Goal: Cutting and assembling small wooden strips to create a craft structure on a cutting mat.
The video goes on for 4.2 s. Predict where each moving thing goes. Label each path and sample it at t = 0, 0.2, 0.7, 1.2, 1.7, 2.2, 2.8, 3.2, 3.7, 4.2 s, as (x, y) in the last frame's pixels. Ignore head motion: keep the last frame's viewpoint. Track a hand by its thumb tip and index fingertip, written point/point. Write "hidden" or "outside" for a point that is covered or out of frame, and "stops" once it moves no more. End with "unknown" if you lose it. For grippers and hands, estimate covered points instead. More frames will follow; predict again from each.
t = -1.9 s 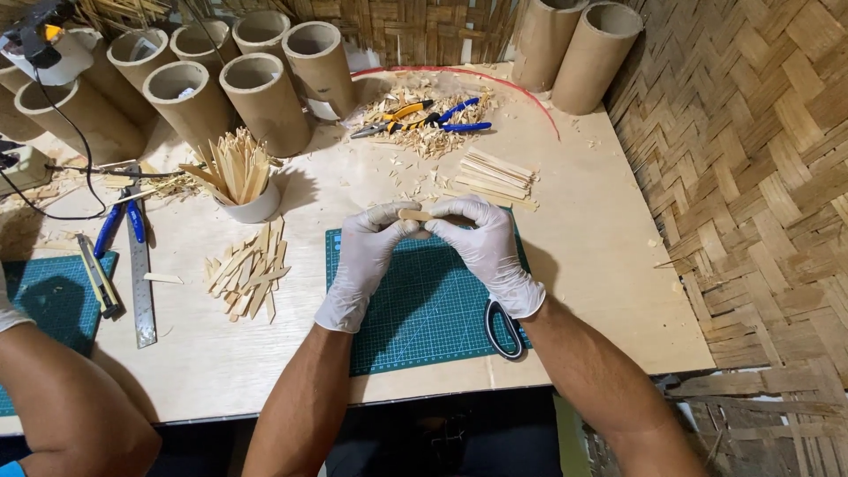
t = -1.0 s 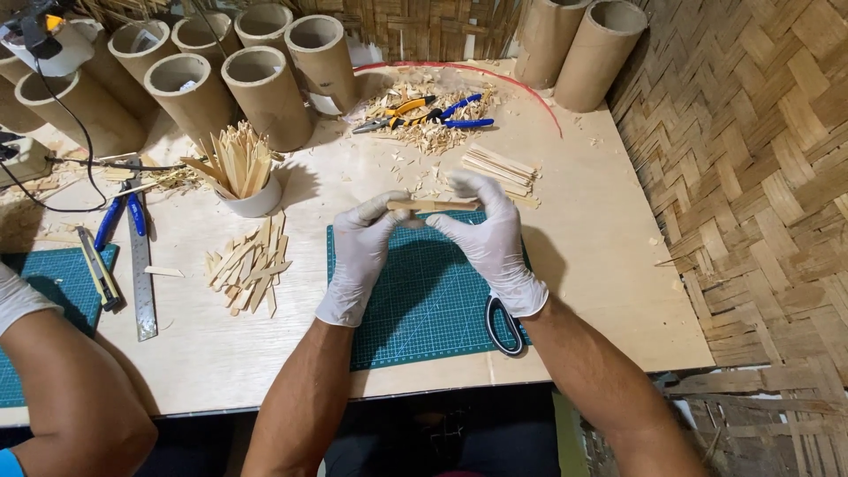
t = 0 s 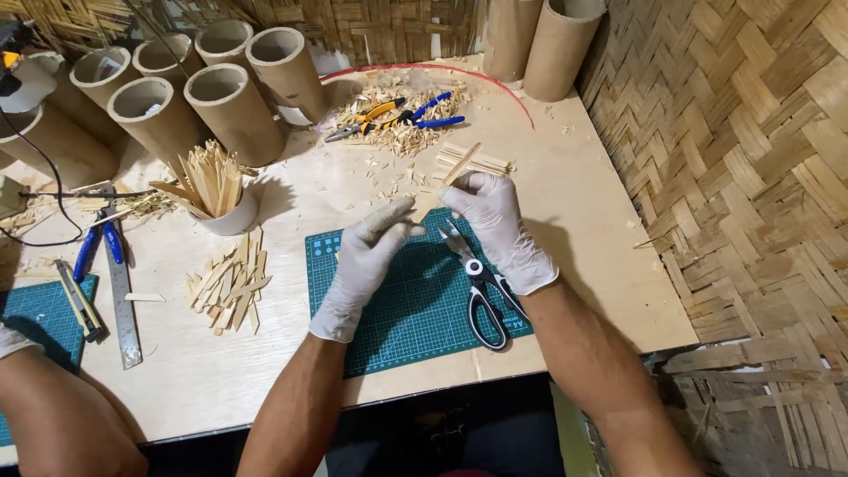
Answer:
black and white scissors: (477, 276) (477, 276) (477, 276) (470, 298) (493, 309) (501, 400) (450, 389) (436, 381) (428, 374) (437, 372)
thin wooden strip: (450, 176) (435, 195) (408, 203) (404, 198) (410, 284) (439, 307) (455, 331) stops
left hand: (409, 226)/(409, 199) (404, 219)/(421, 214) (408, 219)/(422, 232) (404, 219)/(420, 223) (403, 302)/(420, 298) (427, 328)/(443, 344) (440, 346)/(454, 361) (442, 343)/(456, 358) (438, 335)/(448, 350) (443, 342)/(448, 357)
right hand: (432, 193)/(440, 197) (430, 203)/(435, 204) (443, 211)/(438, 198) (476, 321)/(493, 270) (537, 298)/(518, 289) (524, 449)/(510, 389) (484, 427)/(474, 373) (472, 413)/(465, 373) (463, 389)/(462, 385) (452, 384)/(465, 394)

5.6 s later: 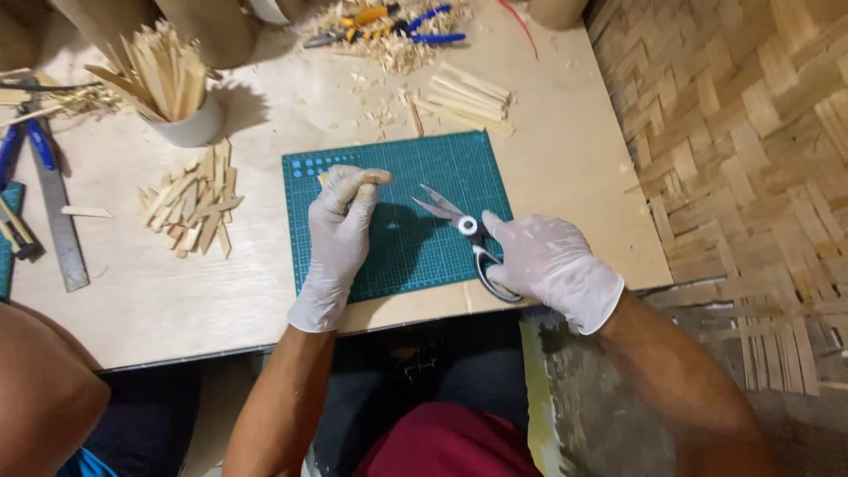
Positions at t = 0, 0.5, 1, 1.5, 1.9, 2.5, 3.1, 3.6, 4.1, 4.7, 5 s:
black and white scissors: (473, 232) (479, 252) stops
thin wooden strip: (374, 178) (354, 171) (357, 171) (366, 179) (391, 203) (400, 211) (405, 208) (403, 205) (403, 212) (406, 205) (437, 232)
short wooden strip piece: (417, 121) (405, 103) (367, 149) (359, 180) (387, 205) hidden hidden hidden hidden hidden hidden
left hand: (373, 182)/(386, 178) (363, 176)/(358, 168) (369, 175)/(358, 172) (377, 183)/(361, 168) (400, 203)/(388, 195) (409, 218)/(403, 207) (410, 218)/(408, 206) (400, 217)/(402, 205) (403, 219)/(404, 207) (416, 216)/(411, 201) (451, 249)/(450, 230)
right hand: (491, 271)/(488, 219) (411, 123)/(416, 123) (390, 164)/(384, 151) (374, 199)/(370, 180) (402, 203)/(390, 187) (403, 215)/(401, 196) (403, 221)/(402, 199) (399, 227)/(406, 182) (398, 248)/(394, 193) (468, 247)/(468, 209) (445, 236)/(441, 212)

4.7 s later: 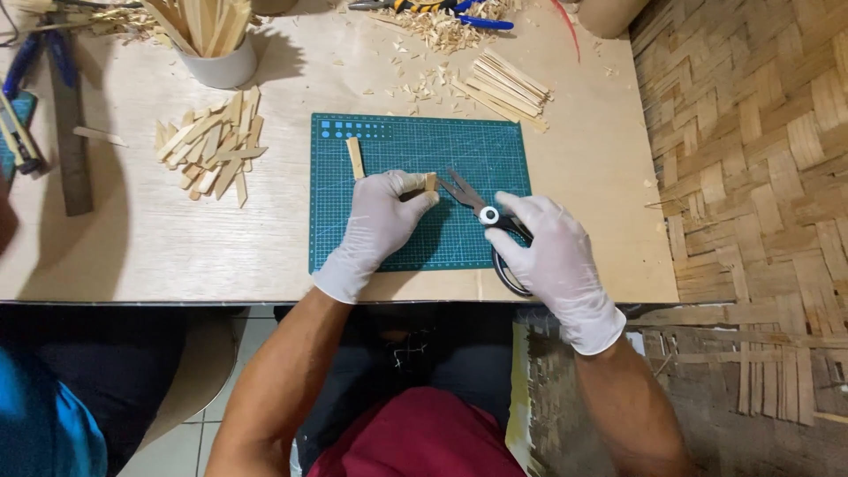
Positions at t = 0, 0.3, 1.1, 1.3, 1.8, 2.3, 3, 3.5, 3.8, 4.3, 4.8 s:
black and white scissors: (494, 221) (494, 221) (494, 221) (494, 221) (494, 221) (494, 221) (494, 221) (508, 224) (523, 214) (525, 262) (523, 292)
thin wooden strip: (429, 183) (459, 214) (460, 230) (451, 222) (453, 218) (446, 217) (465, 228) (468, 232) (439, 223) (447, 237) (461, 254)
left hand: (438, 196)/(435, 180) (471, 233)/(472, 215) (469, 238)/(470, 231) (460, 231)/(465, 225) (463, 225)/(460, 224) (457, 220)/(464, 217) (466, 225)/(465, 230) (468, 226)/(470, 232) (444, 224)/(446, 224) (453, 238)/(457, 237) (466, 256)/(473, 253)
right hand: (487, 234)/(494, 196) (471, 218)/(471, 193) (461, 225)/(464, 210) (472, 214)/(477, 201) (461, 215)/(468, 199) (458, 212)/(464, 201) (488, 207)/(476, 212) (505, 262)/(517, 223) (524, 256)/(516, 219) (536, 313)/(507, 269) (502, 337)/(505, 271)

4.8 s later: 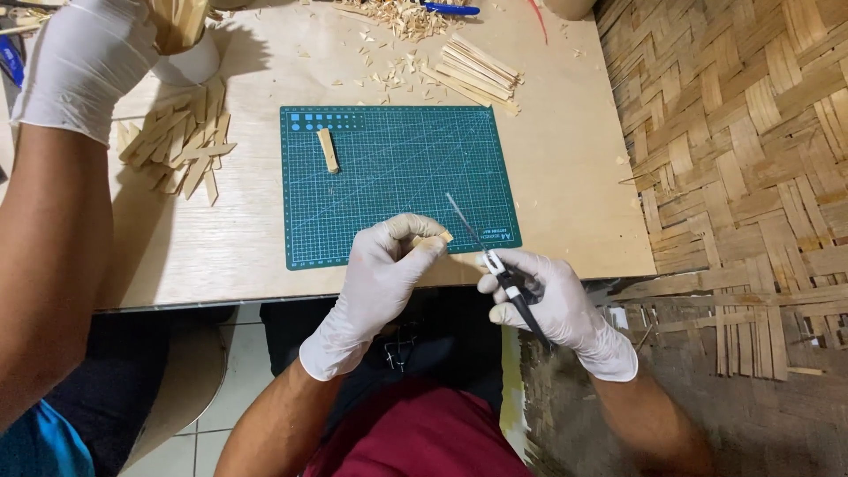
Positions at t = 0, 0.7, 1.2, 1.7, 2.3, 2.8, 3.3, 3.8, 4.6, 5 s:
black and white scissors: (500, 272) (487, 276) (487, 278) (486, 277) (486, 270) (483, 258) (479, 196) (482, 206) stops
thin wooden strip: (437, 240) (435, 245) (437, 248) (438, 247) (445, 252) (458, 243) (426, 180) (415, 197) (345, 201) (352, 216)
left hand: (443, 241)/(449, 237) (450, 244)/(456, 246) (456, 246)/(460, 248) (456, 248)/(460, 246) (467, 246)/(470, 247) (467, 243)/(470, 236) (434, 184)/(434, 181) (432, 197)/(420, 189) (348, 177)/(359, 144) (354, 225)/(334, 177)
right hand: (485, 321)/(485, 256) (464, 311)/(481, 256) (466, 310)/(481, 258) (471, 297)/(482, 255) (465, 298)/(476, 253) (465, 283)/(476, 246) (491, 229)/(496, 191) (425, 204)/(419, 188) (344, 176)/(336, 170) (363, 242)/(343, 189)

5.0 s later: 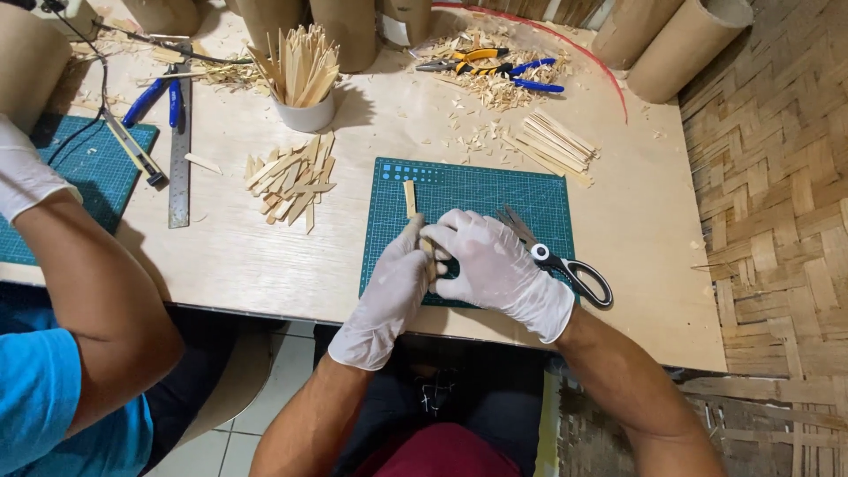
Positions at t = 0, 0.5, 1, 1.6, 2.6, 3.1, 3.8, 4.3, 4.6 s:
thin wooden strip: (428, 258) (422, 204) (422, 203) hidden hidden hidden hidden hidden hidden
small stack of short wooden strips: (409, 199) (409, 199) (409, 199) (415, 205) (412, 195) (431, 181) stops
left hand: (429, 267)/(416, 221) (381, 246)/(369, 203) (370, 239)/(363, 205) (372, 239)/(371, 210) (378, 239)/(374, 209) (523, 136)/(528, 148) (497, 155)/(504, 141) (422, 195)/(421, 180) (410, 194)/(414, 183)
right hand: (435, 284)/(425, 234) (422, 227)/(419, 184) (412, 232)/(401, 175) (426, 212)/(421, 200) (424, 197)/(415, 178) (586, 179)/(585, 170) (576, 171)/(571, 170) (580, 166)/(581, 163) (584, 163)/(588, 161)

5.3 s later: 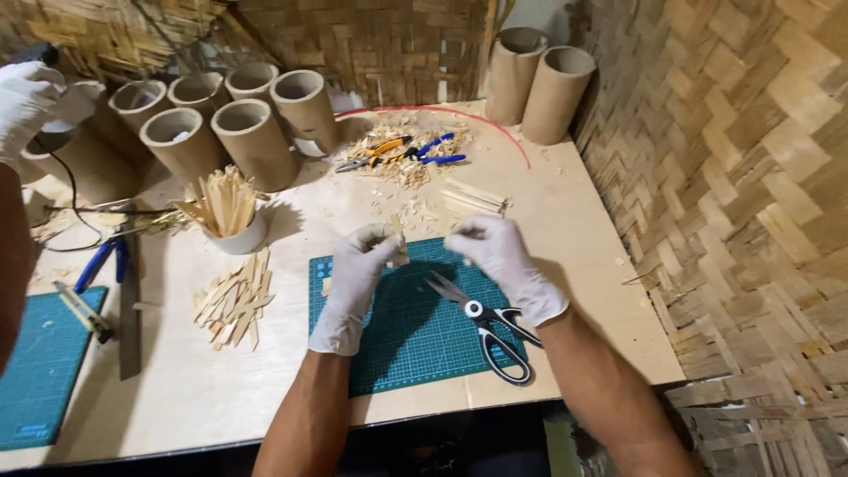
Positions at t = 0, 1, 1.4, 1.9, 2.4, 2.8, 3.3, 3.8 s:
long flat wooden stick: hidden (408, 232) (404, 231) (408, 230) (391, 224) (397, 222) (399, 219) (423, 227)
left hand: (402, 239)/(400, 234) (422, 243)/(422, 241) (418, 242)/(415, 234) (423, 243)/(418, 235) (405, 234)/(410, 231) (411, 237)/(420, 237) (414, 236)/(422, 234) (432, 248)/(431, 244)
right hand: (445, 242)/(447, 232) (413, 279)/(414, 261) (416, 268)/(420, 252) (428, 262)/(433, 248) (419, 265)/(419, 246) (413, 262)/(408, 260) (416, 261)/(413, 255) (426, 250)/(434, 234)

